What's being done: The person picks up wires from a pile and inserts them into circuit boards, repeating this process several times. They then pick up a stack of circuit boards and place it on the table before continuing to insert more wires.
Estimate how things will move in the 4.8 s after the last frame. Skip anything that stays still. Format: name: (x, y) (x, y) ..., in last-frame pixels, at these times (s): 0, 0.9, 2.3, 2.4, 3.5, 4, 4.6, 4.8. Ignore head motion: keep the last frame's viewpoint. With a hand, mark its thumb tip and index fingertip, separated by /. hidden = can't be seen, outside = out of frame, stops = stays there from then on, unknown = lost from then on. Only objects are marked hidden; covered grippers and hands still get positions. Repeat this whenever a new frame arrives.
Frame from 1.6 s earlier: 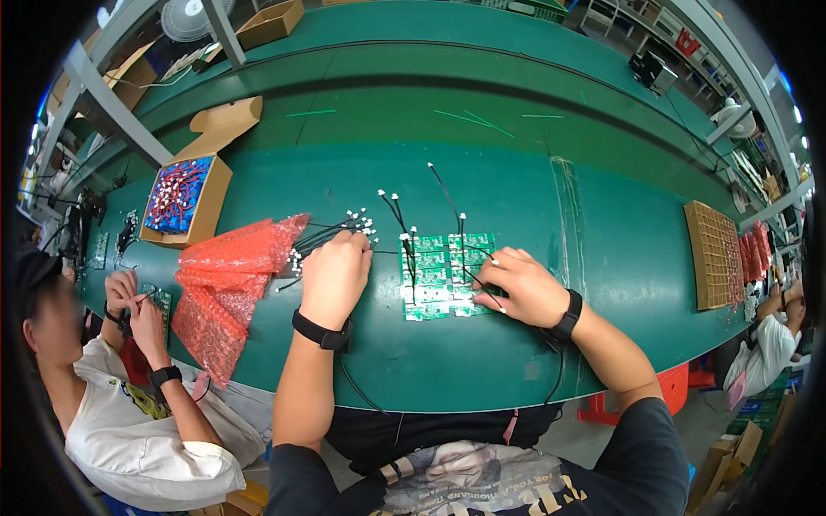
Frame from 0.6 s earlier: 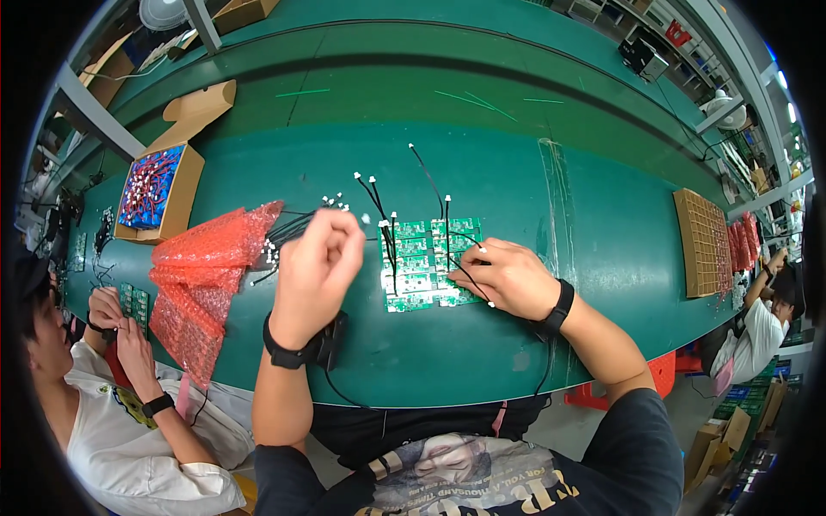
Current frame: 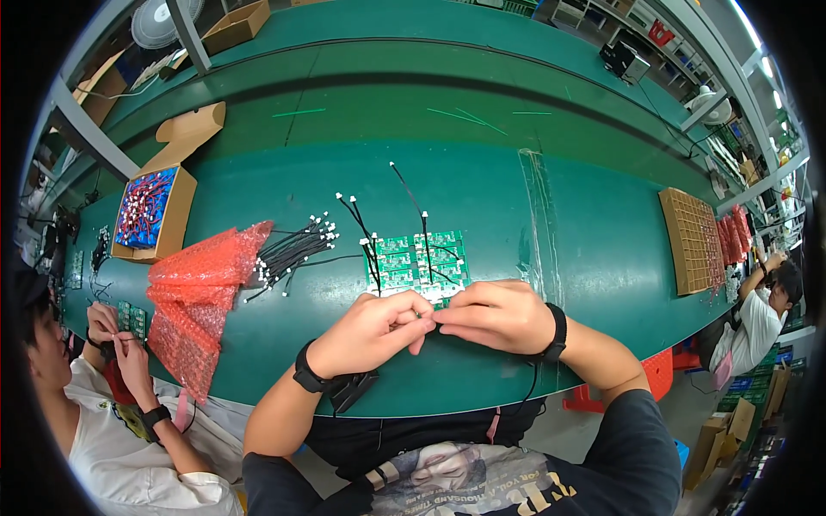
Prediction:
black wire with white connectors: (432, 319) (488, 324) (481, 315) (494, 308) (457, 307) (483, 299) stops
left hand: (429, 325)/(427, 320) (446, 332)/(454, 327) (455, 324)/(455, 320) (438, 333)/(441, 332) (437, 317)/(437, 316) (420, 325)/(420, 308) (409, 323)/(419, 303) (410, 324)/(419, 302)
right hand: (450, 329)/(446, 319) (516, 319)/(518, 301) (527, 331)/(512, 298) (491, 340)/(471, 322) (451, 316)/(446, 307) (451, 304)/(449, 296) stops

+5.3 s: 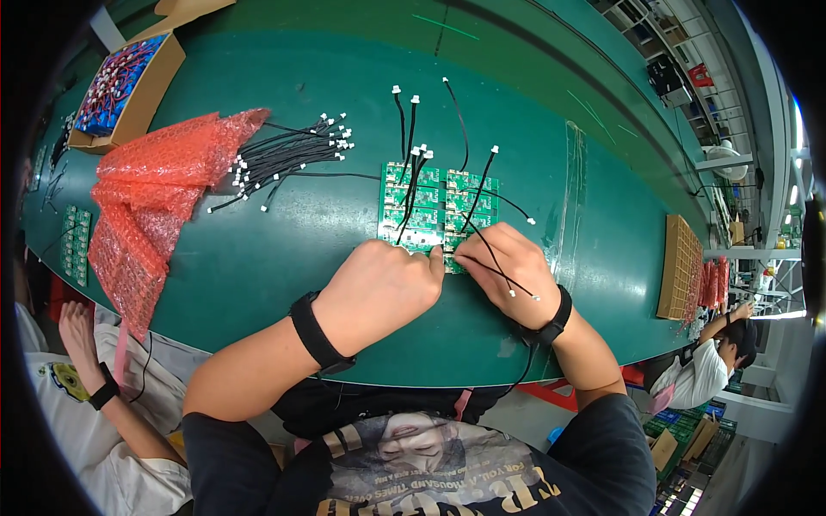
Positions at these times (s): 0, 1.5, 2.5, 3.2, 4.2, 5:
green circuit board panel with wires: (439, 217) (444, 217) (440, 213) (442, 221) (415, 243) (420, 258)
black wire with white connectors: (497, 272) (471, 274) (458, 273) hidden hidden hidden
left hand: (414, 277)/(432, 251) (413, 279)/(439, 258) (411, 279)/(433, 255) (384, 260)/(384, 244) (351, 280)/(353, 274) (333, 318)/(350, 291)
right hand: (465, 263)/(464, 252) (476, 277)/(456, 258) (472, 280)/(467, 265) (533, 189)/(516, 195) (507, 205)/(489, 211) (499, 210)/(483, 218)

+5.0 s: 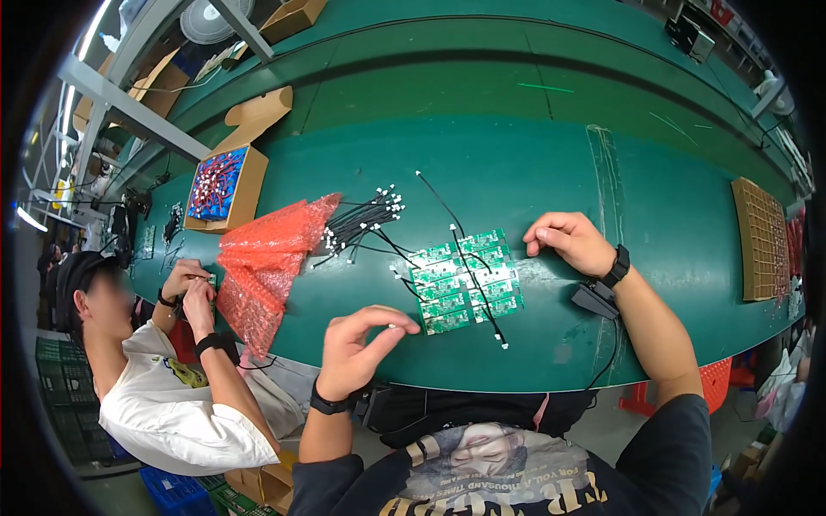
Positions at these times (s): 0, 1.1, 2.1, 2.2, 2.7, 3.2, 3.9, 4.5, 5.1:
green circuit board panel with wires: (466, 281) (466, 281) (461, 290) (449, 292) (399, 305) (500, 256) (514, 229) stops
red bubble wrap: (268, 262) (268, 262) (268, 262) (268, 262) (268, 262) (268, 262) (276, 261) (282, 255) (299, 276)
left hand: (400, 330)/(409, 309) (388, 312)/(390, 291) (433, 292)/(441, 269) (421, 298)/(430, 274) (364, 313)/(369, 287) (440, 259)/(443, 241) (288, 321)/(267, 300) (271, 301)/(237, 301) (275, 336)/(261, 334)
right hand: (539, 231)/(529, 240) (543, 233)/(530, 244) (546, 236)/(529, 234) (545, 238)/(528, 238) (545, 242)/(528, 245) (551, 242)/(542, 241) (566, 216)/(553, 215) (568, 204)/(556, 193) (605, 258)/(597, 263)

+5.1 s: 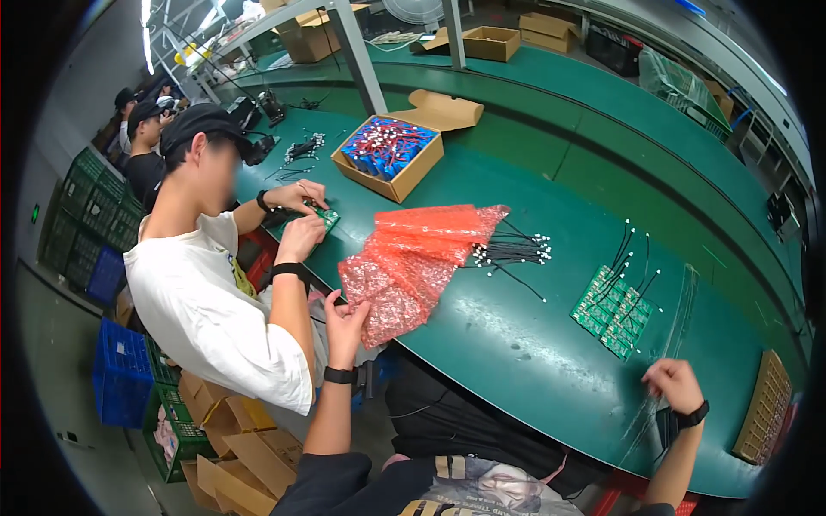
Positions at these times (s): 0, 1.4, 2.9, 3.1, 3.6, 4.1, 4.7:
green circuit board panel without wires: hidden (440, 362) (472, 358) (491, 357) (565, 366) (564, 394) (576, 383)
red bubble wrap: (410, 264) (422, 288) (433, 268) (440, 270) (423, 287) (438, 266) (380, 217)
left hand: (362, 301)/(344, 292) (412, 310)/(433, 291) (426, 303)/(459, 301) (437, 309)/(463, 305) (390, 303)/(387, 282) (415, 267)/(397, 216) (356, 232)/(356, 199)
right hand: (658, 364)/(649, 366) (464, 398)/(455, 361) (513, 341)/(512, 325) (531, 349)/(528, 331) (609, 358)/(615, 337) (604, 390)/(608, 375) (618, 377)/(617, 364)

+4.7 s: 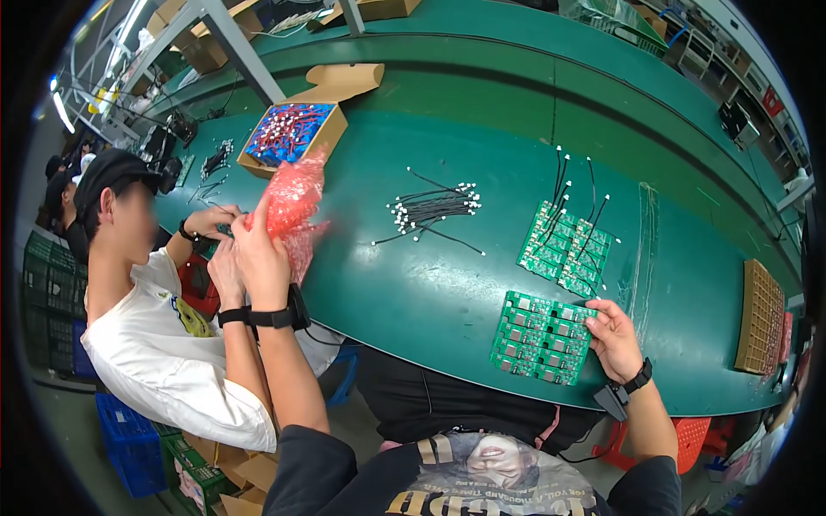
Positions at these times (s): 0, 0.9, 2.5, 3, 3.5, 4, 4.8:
green circuit board panel without wires: (543, 338) (551, 335) (551, 336) (551, 336) (551, 336) (538, 332) (524, 331)
red bubble wrap: (292, 213) (335, 194) (261, 170) (286, 112) stops
black wire with white connectors: hidden hidden hidden hidden hidden (387, 260) (511, 400)
left hand: (272, 235)/(262, 201) (331, 215)/(310, 208) (284, 189)/(232, 181) (305, 120)/(272, 101) (341, 185)/(334, 172) (362, 278)/(358, 276) (487, 398)/(487, 392)
right hand: (591, 320)/(586, 306) (590, 334)/(593, 304) (602, 334)/(600, 311) (602, 335)/(600, 314) (594, 345)/(596, 315) (566, 363)/(574, 316) (514, 406)/(503, 388)

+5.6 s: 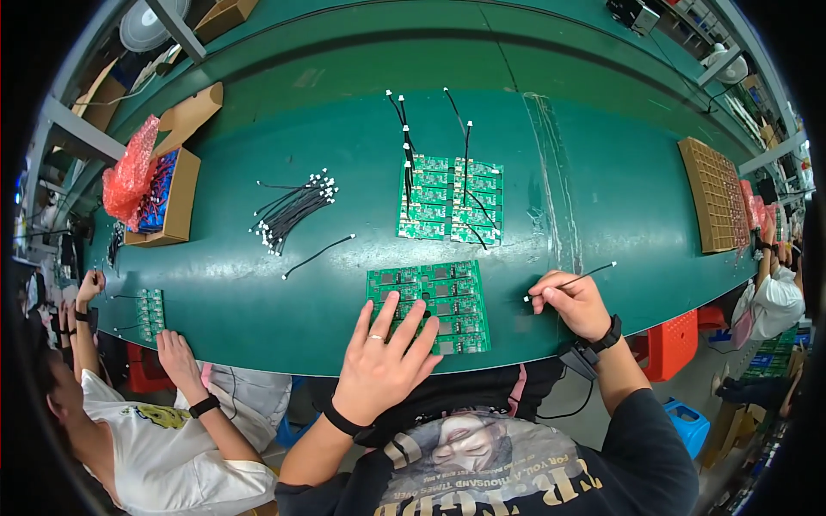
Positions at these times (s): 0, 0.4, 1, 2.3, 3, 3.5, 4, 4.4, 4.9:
green circuit board panel without wires: (427, 307) (313, 295) (374, 319) (423, 315) (444, 301) (444, 301) (444, 301) (444, 301) (438, 314)
black wire with white connectors: (570, 280) (572, 281) (573, 282) (571, 292) (530, 305) (497, 313) (465, 310) (521, 314) (446, 258)
left hand: (431, 352)/(431, 322) (292, 333)/(297, 311) (358, 356)/(353, 325) (391, 366)/(399, 339) (421, 364)/(419, 365) (429, 343)/(427, 347) (421, 347)/(418, 339) (435, 358)/(433, 347) (434, 362)/(428, 324)
right hand: (543, 291)/(530, 294) (544, 294)/(531, 297) (545, 296)/(534, 291) (536, 302)/(522, 295) (442, 375)/(431, 365) (442, 362)/(438, 349) (424, 358)/(422, 341) (476, 341)/(473, 335) (416, 283)/(415, 276)

